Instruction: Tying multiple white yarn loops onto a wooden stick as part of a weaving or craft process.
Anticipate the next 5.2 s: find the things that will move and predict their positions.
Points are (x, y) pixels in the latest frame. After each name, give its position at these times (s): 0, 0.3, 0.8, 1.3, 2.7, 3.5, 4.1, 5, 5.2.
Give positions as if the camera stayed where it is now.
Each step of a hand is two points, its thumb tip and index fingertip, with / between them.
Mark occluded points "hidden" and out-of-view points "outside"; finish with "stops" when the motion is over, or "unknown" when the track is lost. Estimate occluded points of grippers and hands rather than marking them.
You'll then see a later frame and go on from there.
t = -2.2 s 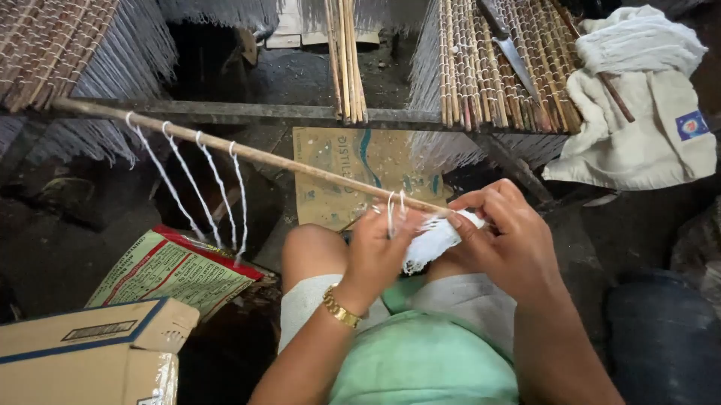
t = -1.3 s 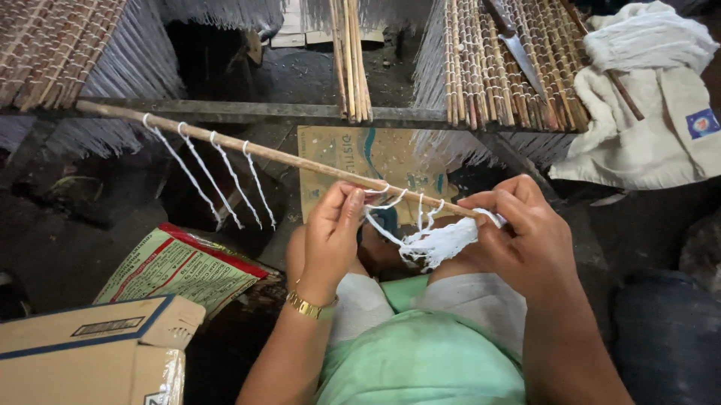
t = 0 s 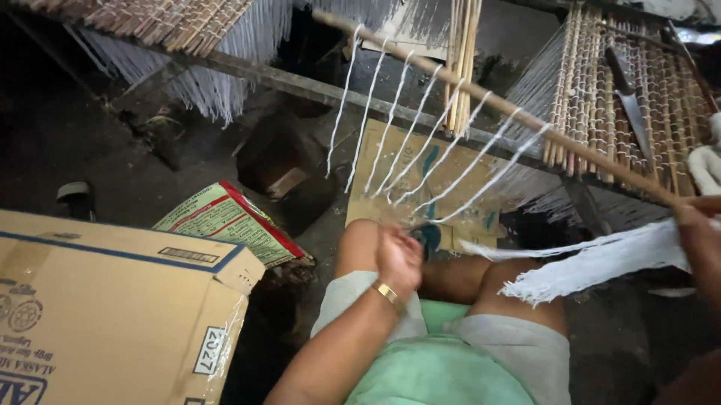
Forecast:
wooden stick with yarn loops: hidden (430, 149) (354, 140) (366, 129) (364, 118) (351, 120) (371, 121) (399, 138) (387, 144)
bundle of white yarn: hidden (578, 256) (567, 274) (572, 264) (550, 268) (545, 273) (527, 268) (562, 254) (569, 271)
left hand: (393, 216)/(400, 225) (544, 233)/(552, 228) (538, 261)/(540, 256) (541, 261)/(537, 254) (525, 239)/(523, 240) (491, 238)/(469, 239) (422, 184)/(432, 186) (515, 255)/(516, 253) (547, 262)/(546, 259)

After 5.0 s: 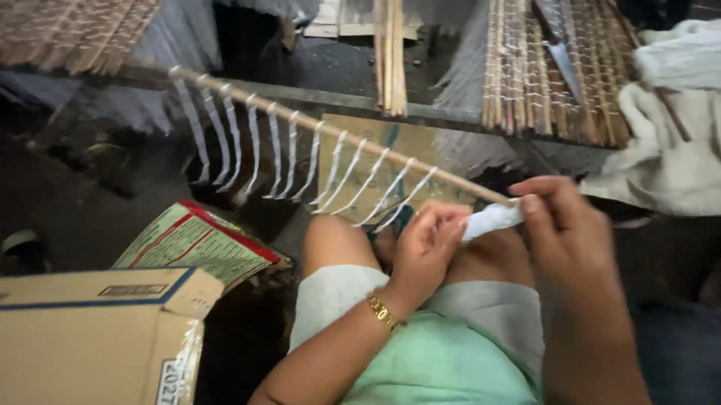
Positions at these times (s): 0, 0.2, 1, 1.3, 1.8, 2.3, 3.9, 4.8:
wooden stick with yarn loops: (327, 129) (314, 138) (294, 114) (283, 104) (262, 140) (285, 144) (266, 112) (457, 67)
bundle of white yarn: (490, 220) (490, 237) (483, 238) (474, 244) (477, 269) (507, 296) stops
left hand: (462, 226)/(464, 223) (489, 228)/(490, 224) (472, 232)/(471, 219) (460, 224)/(477, 225) (376, 177)/(391, 178) (418, 203)/(432, 200) (462, 224)/(460, 213) (296, 137)/(299, 123)
right hand: (531, 199)/(518, 191) (517, 214)/(510, 216) (511, 216)/(503, 219) (507, 218)/(504, 224) (555, 281)/(546, 280) (574, 232)/(565, 228) (510, 219)/(492, 205) (702, 152)/(706, 128)

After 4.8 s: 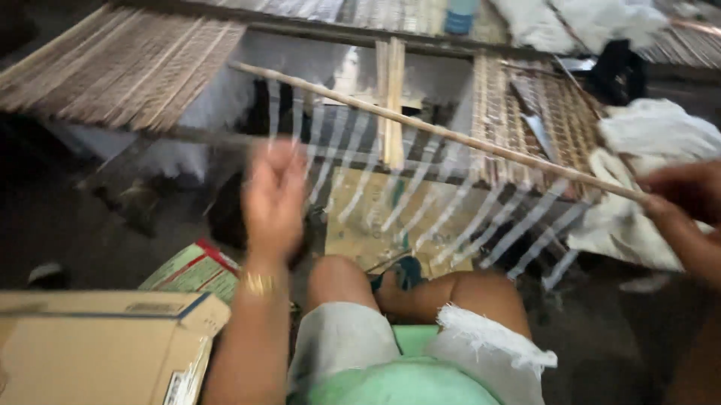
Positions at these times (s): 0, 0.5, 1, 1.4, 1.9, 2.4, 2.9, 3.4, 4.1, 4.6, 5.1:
wooden stick with yarn loops: (439, 132) (486, 141) (335, 78) (223, 32) (221, 74) (207, 84) (192, 88) hidden hidden hidden hidden
wooden stick: hidden hidden hidden hidden hidden hidden hidden hidden (366, 91) (669, 266) outside
left hand: (304, 179)/(307, 169) (298, 106)/(310, 103) outside/(221, 12) (192, 56)/(196, 54) (173, 130)/(182, 133) (166, 134)/(174, 129) (166, 128)/(160, 118) (236, 135)/(228, 141) (352, 126)/(354, 138) (479, 321)/(487, 324) (519, 352)/(527, 329)
right hand: (644, 201)/(645, 182) (625, 271)/(619, 260) (411, 259)/(403, 255) (408, 310)/(406, 309) (403, 307)/(401, 305) (401, 309)/(399, 308) (403, 307)/(399, 308) (400, 304)/(398, 305) (408, 295)/(405, 292) (642, 266)/(621, 257) outside

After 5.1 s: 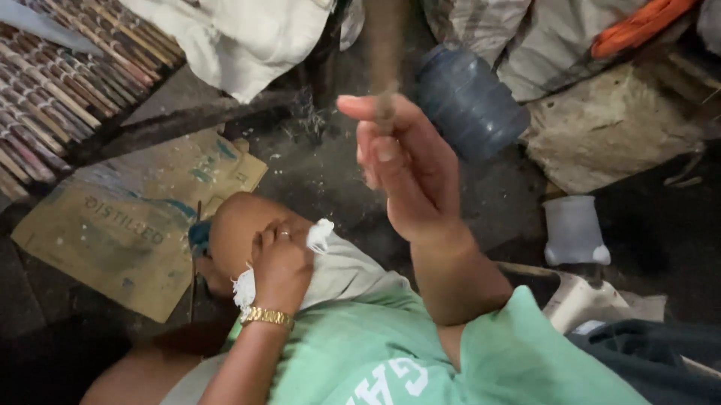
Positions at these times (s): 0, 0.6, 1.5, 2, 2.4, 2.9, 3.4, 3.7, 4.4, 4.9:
wooden stick: (385, 107) (256, 252) (230, 263) (247, 275) (241, 290) (244, 288) (248, 287) (234, 276) (205, 392) (210, 338)
bundle of white yarn: (282, 264) (77, 361) outside outside outside outside outside outside outside (169, 354)
left hand: (309, 256)/(298, 229) (42, 352)/(35, 304) outside outside outside outside outside outside outside outside/(123, 329)
right hand: (378, 144)/(344, 109) (291, 248)/(255, 243) (259, 257)/(238, 250) (264, 283)/(235, 274) (252, 298)/(227, 290) (252, 293)/(229, 286) (247, 295)/(222, 290) (307, 251)/(292, 247) outside (179, 348)/(163, 323)

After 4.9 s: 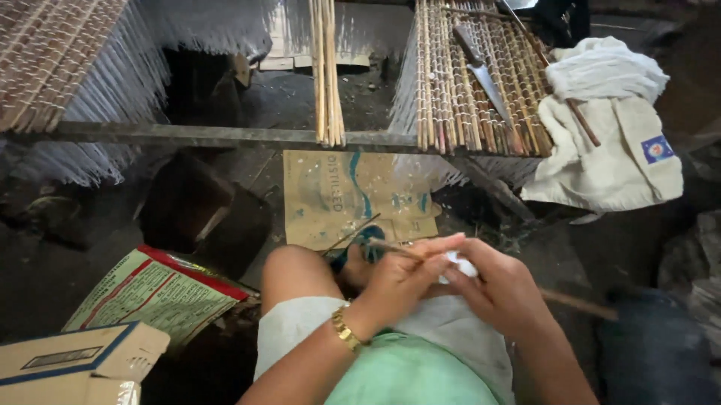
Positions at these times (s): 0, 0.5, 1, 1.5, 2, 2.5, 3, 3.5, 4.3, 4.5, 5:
wooden stick: (490, 279) (404, 225) (407, 230) (394, 218) (386, 227) (383, 224) (390, 226) (390, 230) (415, 229) (411, 226) (414, 222)
bundle of white yarn: (456, 267) (448, 260) (433, 276) (436, 261) (430, 270) (430, 263) (428, 266) (423, 269) (433, 271) stops
left hand: (436, 249)/(453, 235) (443, 264)/(440, 256) (415, 242)/(421, 248) (423, 258)/(416, 242) (407, 240)/(405, 229) (435, 267)/(432, 256) (420, 254)/(404, 251) (404, 245)/(413, 248) (390, 236)/(373, 247) (377, 224)/(390, 228) (389, 239)/(371, 242)
right hand: (455, 270)/(452, 251) (476, 240)/(458, 234) (460, 257)/(454, 246) (448, 249)/(448, 247) (444, 248)/(442, 247) (454, 242)/(448, 254) (447, 252)/(453, 259) (441, 255)/(456, 258) (461, 248)/(462, 244) stops

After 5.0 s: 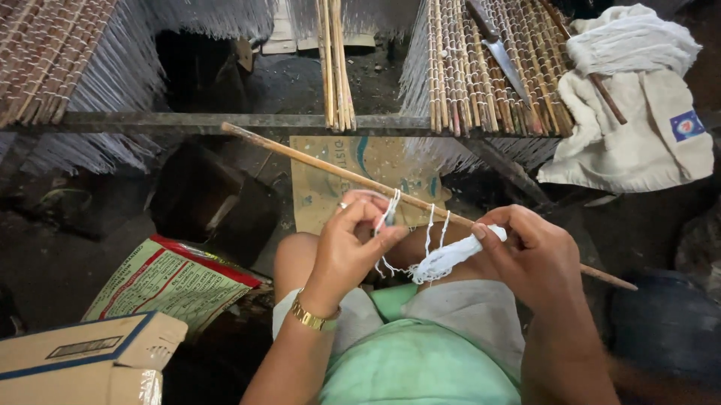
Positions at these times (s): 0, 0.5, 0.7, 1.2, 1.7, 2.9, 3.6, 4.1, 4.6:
wooden stick: (428, 207) (408, 207) (420, 212) (466, 216) (513, 117) (365, 185) (330, 163) (327, 159) (332, 165)
bundle of white yarn: (454, 254) (446, 254) (434, 259) (456, 251) (531, 212) (434, 251) (456, 238) (454, 239) (442, 249)
left hand: (404, 225)/(385, 228) (378, 208)/(381, 230) (331, 200)/(342, 205) (299, 193)/(304, 181) (311, 206)/(326, 219) (398, 195)/(415, 192) (450, 240)/(439, 227) (455, 247)/(446, 229) (402, 210)/(413, 214)
right hand: (482, 229)/(482, 225) (463, 229)/(461, 224) (462, 228)/(466, 221) (490, 226)/(496, 226) (589, 163)/(597, 147) (488, 222)/(474, 219) (473, 228)/(472, 219) (473, 229)/(474, 224) (473, 232)/(476, 225)

